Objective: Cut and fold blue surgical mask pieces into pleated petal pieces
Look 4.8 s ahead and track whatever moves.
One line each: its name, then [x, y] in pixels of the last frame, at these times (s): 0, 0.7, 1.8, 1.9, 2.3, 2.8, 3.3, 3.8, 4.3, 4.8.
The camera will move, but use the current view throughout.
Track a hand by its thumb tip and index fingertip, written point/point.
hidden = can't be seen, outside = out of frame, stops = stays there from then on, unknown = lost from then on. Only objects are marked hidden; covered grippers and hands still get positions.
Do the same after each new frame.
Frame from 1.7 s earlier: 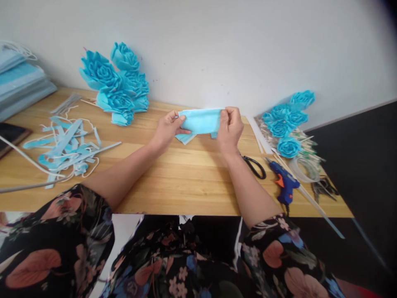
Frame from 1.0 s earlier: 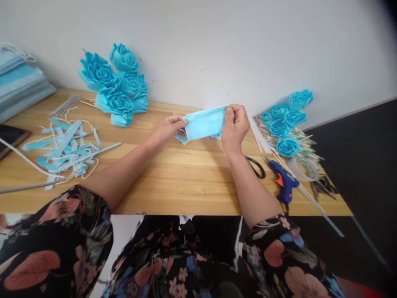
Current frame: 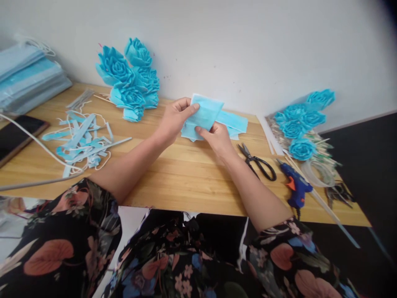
blue mask fabric piece: [202, 117] [196, 120] [201, 143] [201, 143] [202, 142] [204, 139] [220, 126] [205, 134] [202, 125] [196, 116]
left hand: [202, 104]/[193, 113] [198, 104]/[190, 112] [215, 128]/[204, 134] [216, 127]/[203, 134] [216, 125]/[200, 134] [213, 125]/[201, 133] [206, 124]/[197, 130] [208, 113]/[205, 119] [207, 111]/[195, 119] [192, 99]/[189, 110]
right hand: [195, 127]/[198, 129] [192, 133]/[197, 143] [208, 117]/[208, 124] [208, 117]/[208, 124] [210, 116]/[211, 124] [218, 112]/[217, 121] [246, 102]/[238, 112] [218, 113]/[218, 122] [202, 120]/[201, 115] [185, 135]/[194, 144]

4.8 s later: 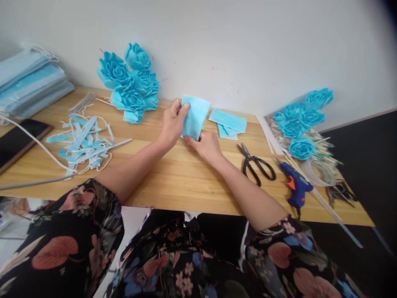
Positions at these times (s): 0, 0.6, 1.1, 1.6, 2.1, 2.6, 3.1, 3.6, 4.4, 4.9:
blue mask fabric piece: [194, 117] [199, 127] [201, 139] [196, 124] [198, 126] [196, 125] [192, 117] [191, 118] [197, 128] [199, 142]
left hand: [190, 101]/[187, 111] [198, 111]/[191, 119] [211, 130]/[202, 132] [200, 114]/[195, 120] [200, 113]/[194, 120] [199, 113]/[193, 118] [193, 106]/[186, 113] [191, 106]/[185, 113] [200, 117]/[194, 121] [213, 131]/[206, 132]
right hand: [184, 136]/[193, 144] [219, 108]/[209, 120] [211, 113]/[211, 121] [216, 111]/[206, 129] [220, 110]/[210, 127] [217, 111]/[207, 129] [185, 138]/[195, 144] [180, 142]/[191, 149] [213, 112]/[207, 116] [206, 118]/[207, 127]

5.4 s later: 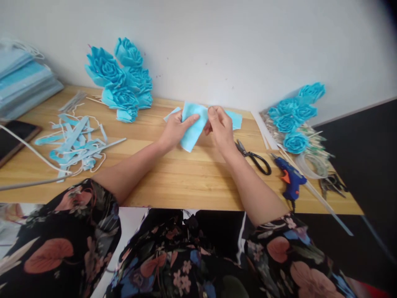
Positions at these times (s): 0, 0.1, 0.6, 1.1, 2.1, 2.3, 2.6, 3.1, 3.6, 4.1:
blue mask fabric piece: [194, 126] [189, 120] [192, 125] [204, 127] [212, 122] [213, 123] [215, 124] [203, 128] [197, 125] [191, 114]
left hand: [201, 115]/[193, 123] [195, 108]/[189, 117] [199, 114]/[192, 120] [202, 122]/[195, 127] [199, 123]/[194, 127] [200, 126]/[194, 129] [203, 129]/[195, 132] [207, 121]/[202, 121] [201, 116]/[198, 119] [191, 103]/[189, 108]
right hand: [208, 108]/[203, 121] [199, 113]/[200, 129] [208, 109]/[202, 115] [216, 106]/[215, 117] [232, 99]/[225, 110] [232, 100]/[225, 109] [235, 99]/[226, 108] [214, 107]/[211, 115] [197, 116]/[199, 101] [186, 129]/[192, 135]

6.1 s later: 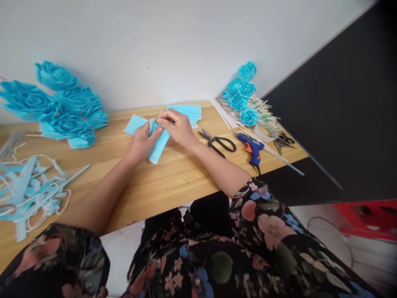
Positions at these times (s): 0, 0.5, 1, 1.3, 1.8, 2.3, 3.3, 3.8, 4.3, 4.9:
blue mask fabric piece: [159, 142] [149, 130] [145, 129] [153, 133] [160, 141] [147, 129] [120, 119] [120, 119] [124, 121] [129, 123]
black-handled scissors: [216, 142] [216, 142] [216, 142] [216, 142] [216, 142] [211, 143] [169, 156] [159, 159] [153, 155] [156, 158]
left hand: [163, 128]/[157, 132] [147, 118]/[143, 126] [141, 119]/[138, 126] [149, 121]/[148, 126] [165, 129]/[159, 130] [148, 120]/[144, 123] [110, 107]/[115, 112] [111, 108]/[117, 111] unknown
right hand: [156, 119]/[158, 124] [151, 122]/[162, 135] [167, 102]/[168, 114] [156, 116]/[165, 128] [176, 121]/[181, 133] [215, 151]/[214, 140] [169, 148]/[151, 153] [157, 152]/[142, 158] [149, 147]/[138, 151] [152, 148]/[139, 153]

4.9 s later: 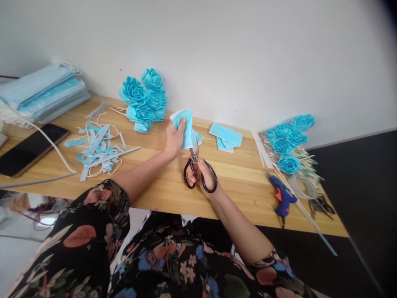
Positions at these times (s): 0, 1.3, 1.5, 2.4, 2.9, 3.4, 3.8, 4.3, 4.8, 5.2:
blue mask fabric piece: [185, 128] [185, 128] [185, 127] [187, 130] [188, 130] [187, 129] [188, 130] [193, 136] [193, 134] [193, 133]
black-handled scissors: [198, 166] [199, 167] [199, 165] [199, 157] [202, 157] [202, 157] [204, 158] [207, 157] stops
left hand: [185, 117]/[183, 121] [185, 118]/[183, 119] [185, 117]/[183, 120] [187, 120]/[185, 121] [188, 120]/[185, 122] [187, 119]/[185, 121] [188, 120]/[186, 123] [193, 125]/[191, 129] stops
right hand: [200, 158]/[184, 156] [199, 159]/[185, 159] [203, 158]/[187, 155] [198, 149]/[190, 145] [201, 149]/[193, 141] [200, 151]/[194, 140] [207, 147]/[191, 141] [209, 146]/[194, 141] [208, 147]/[197, 138] [207, 147]/[197, 138]

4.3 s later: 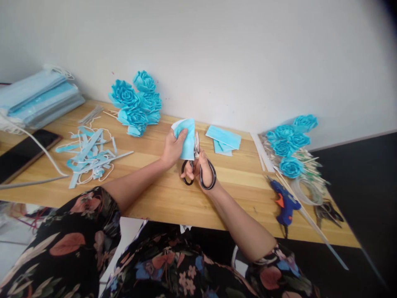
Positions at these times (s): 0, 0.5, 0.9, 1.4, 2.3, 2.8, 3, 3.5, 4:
blue mask fabric piece: [187, 138] [187, 136] [187, 135] [184, 134] [191, 139] [189, 138] [188, 139] [193, 145] [194, 145]
black-handled scissors: [198, 161] [199, 160] [199, 160] [200, 159] [204, 159] [203, 158] [202, 158] [207, 158] [208, 158]
left hand: [186, 127]/[185, 131] [186, 126]/[185, 131] [186, 125]/[184, 130] [186, 124]/[184, 133] [194, 129]/[190, 137] [189, 125]/[187, 136] [190, 125]/[188, 135] [197, 132]/[196, 141] [198, 133]/[198, 141]
right hand: [202, 148]/[187, 144] [201, 150]/[191, 140] [200, 150]/[191, 140] [207, 148]/[188, 143] [206, 146]/[193, 142] [208, 146]/[192, 141] [209, 147]/[192, 142] [214, 146]/[196, 142] [214, 146]/[196, 142]

